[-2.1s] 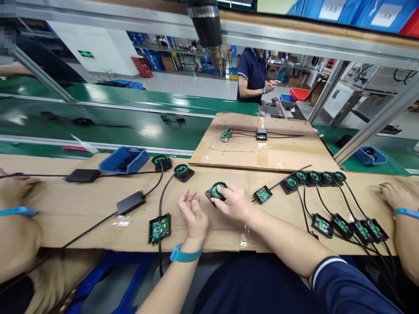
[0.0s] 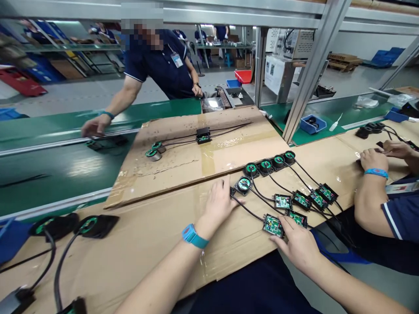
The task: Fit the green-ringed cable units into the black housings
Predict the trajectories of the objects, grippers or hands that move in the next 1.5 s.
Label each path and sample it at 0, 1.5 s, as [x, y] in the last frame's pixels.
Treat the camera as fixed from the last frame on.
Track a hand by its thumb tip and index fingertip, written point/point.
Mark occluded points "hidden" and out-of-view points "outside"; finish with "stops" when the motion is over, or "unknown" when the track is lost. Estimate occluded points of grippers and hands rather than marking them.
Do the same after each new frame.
green-ringed cable unit in black housing: [244, 185] [265, 174]
left hand: [244, 198]/[232, 176] [262, 178]/[263, 168]
right hand: [275, 235]/[276, 217] [273, 168]/[270, 161]

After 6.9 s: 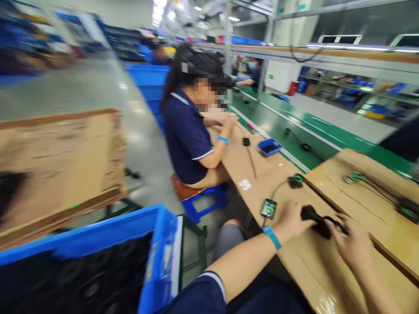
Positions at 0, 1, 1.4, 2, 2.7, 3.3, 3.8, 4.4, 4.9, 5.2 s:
green-ringed cable unit: hidden [358, 173] [360, 169] [358, 197] [347, 278] [373, 282] [351, 272] [357, 273] [352, 274] [380, 250]
black housing: [310, 215] [308, 216] [307, 216] [305, 215] [298, 223] [329, 254] [334, 265] [348, 271] [346, 274] [375, 252]
left hand: [320, 226]/[309, 212] [310, 226]/[305, 210] [309, 218]/[308, 207] [311, 220]/[308, 209] [313, 235]/[308, 217] [340, 270]/[347, 254] [336, 268]/[352, 259] [355, 310]/[347, 253] [346, 285]/[335, 241] outside/[365, 259]

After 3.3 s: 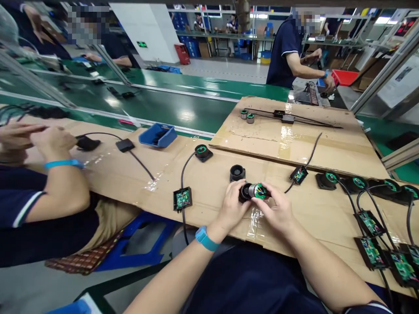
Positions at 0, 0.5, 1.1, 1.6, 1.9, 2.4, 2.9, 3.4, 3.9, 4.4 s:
green-ringed cable unit: [259, 191] [252, 194] [259, 191] [265, 191] [252, 167] [178, 133] [187, 147] [183, 146] stops
green-ringed cable unit: [244, 113] [244, 113] [244, 113] [244, 113] [244, 113] [244, 113] [244, 113] [245, 115] [261, 181] [257, 191]
black housing: [245, 192] [247, 197] [257, 193] [262, 194] [245, 172] [175, 131] [186, 150] stops
left hand: [249, 198]/[246, 184] [245, 200]/[247, 186] [258, 217]/[244, 184] [236, 212]/[235, 182] [264, 218]/[250, 180] [144, 183]/[153, 177] [141, 185]/[142, 183] [182, 183]/[179, 171] [244, 180]/[237, 168] [261, 198]/[258, 179]
right hand: [256, 198]/[260, 182] [246, 199]/[252, 190] [254, 197]/[256, 187] [259, 194]/[261, 186] [235, 179]/[240, 165] [167, 124]/[176, 122] [204, 123]/[210, 122] [244, 121]/[250, 121] [256, 183]/[256, 171] [275, 192]/[278, 197]

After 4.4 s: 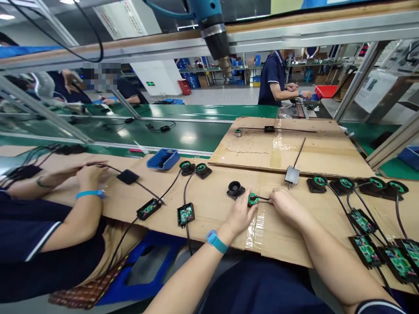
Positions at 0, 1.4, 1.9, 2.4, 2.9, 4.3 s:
green-ringed cable unit: [253, 200] [246, 185] [231, 193] [234, 194] [236, 179] [218, 172]
black housing: [235, 189] [230, 191] [228, 196] [232, 197] [232, 180] [221, 176]
left hand: [256, 206]/[251, 188] [237, 195]/[230, 185] [233, 196]/[229, 187] [233, 199]/[230, 187] [229, 204]/[205, 185] [210, 222]/[201, 210]
right hand: [270, 199]/[273, 204] [242, 192]/[247, 179] [231, 197]/[231, 186] [232, 199]/[231, 188] [232, 188]/[233, 176] [220, 174]/[224, 168]

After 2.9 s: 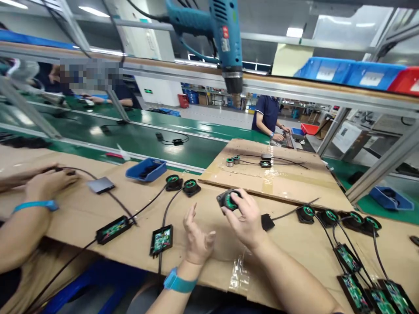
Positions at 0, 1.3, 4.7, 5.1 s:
green-ringed cable unit: [230, 201] [212, 191] [191, 184] [191, 184]
black housing: [227, 201] [214, 196] [193, 188] [193, 188]
left hand: [220, 229]/[196, 205] [194, 250]/[185, 235] unknown
right hand: [225, 210]/[227, 197] [211, 193]/[216, 187] unknown

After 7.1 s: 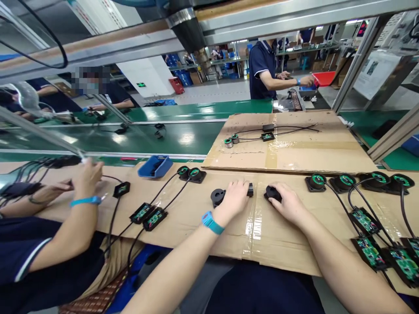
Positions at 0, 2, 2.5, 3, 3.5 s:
black housing: [218, 197] [218, 198] [223, 197] [220, 199] [224, 204]
black housing: [273, 194] [264, 192] [267, 190] stops
left hand: [251, 197]/[254, 185] [220, 197]/[217, 198] [222, 201]/[221, 197] [222, 202]/[216, 196] [221, 206]/[215, 203]
right hand: [271, 197]/[268, 187] [252, 204]/[263, 197] [247, 212]/[247, 211] [226, 211]/[228, 201] [220, 212]/[224, 198]

